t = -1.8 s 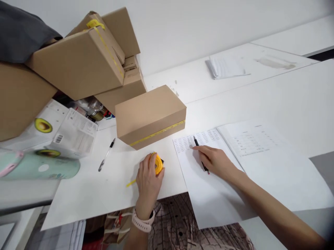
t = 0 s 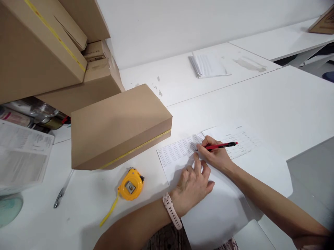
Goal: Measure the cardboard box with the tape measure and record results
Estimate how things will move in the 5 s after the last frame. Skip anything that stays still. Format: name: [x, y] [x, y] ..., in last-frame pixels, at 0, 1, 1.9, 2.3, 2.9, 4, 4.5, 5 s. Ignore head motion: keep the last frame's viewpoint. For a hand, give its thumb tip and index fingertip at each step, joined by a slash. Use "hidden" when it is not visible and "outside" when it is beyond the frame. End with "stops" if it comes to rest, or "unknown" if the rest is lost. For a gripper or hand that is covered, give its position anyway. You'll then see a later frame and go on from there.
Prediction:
red and black pen: [217, 147] [218, 146] [217, 141] [217, 143] [216, 142] [217, 142] [215, 151] [195, 164]
left hand: [212, 181]/[203, 162] [212, 181]/[202, 161] [212, 181]/[202, 162] [211, 181]/[202, 162] [212, 180]/[202, 162] [212, 181]/[202, 162] [212, 181]/[203, 162] [147, 182]/[141, 168]
right hand: [197, 145]/[205, 150] [197, 144]/[207, 150] [199, 144]/[205, 149] [199, 144]/[206, 149] [200, 144]/[205, 149] [200, 144]/[206, 148] [201, 144]/[198, 141] [199, 149]/[183, 147]

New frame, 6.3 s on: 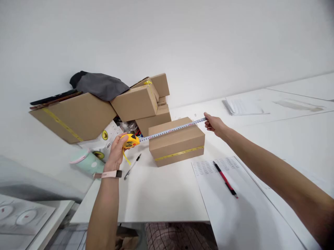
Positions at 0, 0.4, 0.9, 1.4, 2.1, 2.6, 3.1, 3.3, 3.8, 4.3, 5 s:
yellow tape measure: [130, 142] [132, 142] [136, 141] [139, 149] [182, 166] [181, 163] [186, 165] [184, 166] [149, 174] [149, 148] [179, 165]
small cardboard box with yellow tape: [176, 142] [176, 142] [176, 142] [176, 142] [176, 142] [176, 142] [176, 142] [176, 142] [173, 143] [182, 134] [180, 130]
left hand: [129, 135]/[128, 134] [130, 137]/[131, 136] [134, 137]/[138, 137] [143, 149]/[138, 138] [179, 155]/[185, 158] [176, 151]/[184, 156] [184, 155]/[187, 158] [183, 157]/[187, 159] [151, 170]/[147, 166] [152, 143]/[150, 140] [182, 160]/[182, 156]
right hand: [202, 113]/[206, 120] [187, 122]/[191, 127] [185, 124]/[191, 131] [185, 118]/[190, 125] [168, 116]/[168, 123] [165, 118]/[166, 125] [165, 121]/[166, 127] [165, 121]/[164, 124] [193, 133]/[190, 129] [191, 112]/[195, 118] [186, 111]/[186, 114]

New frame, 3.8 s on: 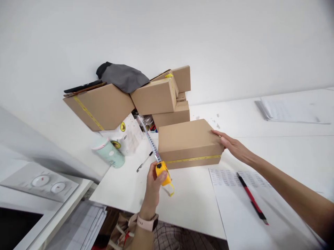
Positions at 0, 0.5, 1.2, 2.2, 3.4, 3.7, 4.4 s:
yellow tape measure: [163, 173] [166, 146] [199, 171] [206, 182] [219, 242] outside [200, 198]
red and black pen: [252, 198] [252, 198] [252, 198] [252, 198] [252, 198] [252, 198] [248, 187]
small cardboard box with yellow tape: [190, 144] [203, 135] [200, 130] [201, 131] [198, 146] [199, 143] [199, 143]
left hand: [166, 171]/[162, 165] [172, 143]/[168, 139] [205, 168]/[204, 162] [215, 181]/[210, 172] outside/[224, 221] outside/[229, 236] [204, 205]/[200, 180]
right hand: [218, 137]/[213, 131] [219, 112]/[222, 119] [213, 109]/[210, 113] [211, 114]/[199, 112] [224, 151]/[217, 142] [282, 155]/[265, 160] [246, 187]/[249, 186]

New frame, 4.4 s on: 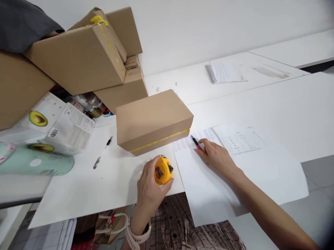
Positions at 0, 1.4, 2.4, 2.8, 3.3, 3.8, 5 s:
yellow tape measure: [163, 171] [149, 162] stops
red and black pen: [199, 146] [237, 136] [247, 127] [246, 127] [233, 132] [230, 134] [230, 134]
left hand: [166, 176]/[159, 156] [219, 161]/[214, 146] [219, 162]/[214, 146] [220, 163]/[215, 148] stops
right hand: [197, 147]/[199, 145] [212, 131]/[219, 134] [226, 122]/[234, 127] [224, 124]/[230, 128] [212, 134]/[219, 138] stops

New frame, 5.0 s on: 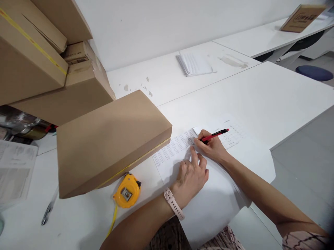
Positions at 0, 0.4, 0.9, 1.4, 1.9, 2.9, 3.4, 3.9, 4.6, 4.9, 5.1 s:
yellow tape measure: [127, 192] [127, 192] [127, 192] [127, 192] [127, 192] [127, 192] [127, 192] [130, 189] [155, 240] [7, 238] outside
red and black pen: [211, 136] [213, 135] [212, 136] [212, 136] [211, 136] [220, 135] [215, 149] [217, 167] stops
left hand: [206, 169]/[198, 155] [206, 169]/[198, 155] [206, 169]/[198, 155] [206, 169]/[198, 155] [206, 169]/[198, 155] [206, 169]/[198, 155] [205, 173]/[198, 157] [138, 190]/[126, 178] outside/[156, 219] outside outside
right hand: [194, 140]/[201, 144] [195, 138]/[203, 142] [195, 139]/[202, 143] [194, 139]/[202, 143] [194, 139]/[203, 143] [199, 133]/[204, 137] [207, 132]/[199, 127] [210, 132]/[201, 121] [180, 208]/[173, 199] [208, 100]/[219, 106] [176, 94]/[184, 96]

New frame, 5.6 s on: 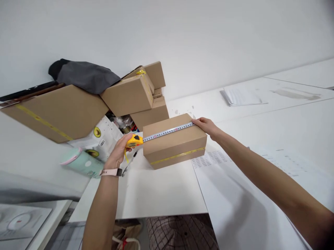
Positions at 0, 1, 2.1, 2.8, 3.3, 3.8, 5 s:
yellow tape measure: [134, 141] [147, 173] [178, 182] [145, 155] [196, 179] [201, 187] [202, 208]
small cardboard box with yellow tape: [174, 141] [174, 141] [174, 141] [181, 134] [179, 132] [178, 130] [171, 141]
left hand: [134, 133]/[136, 137] [149, 175]/[154, 158] [181, 183]/[171, 167] [146, 153]/[143, 146] [204, 184]/[195, 166] [211, 198]/[198, 174] [214, 223]/[196, 190]
right hand: [191, 120]/[196, 125] [190, 107]/[193, 113] [184, 102]/[183, 109] [195, 106]/[198, 115] [189, 107]/[183, 108] [188, 110]/[176, 110] [190, 147]/[186, 139]

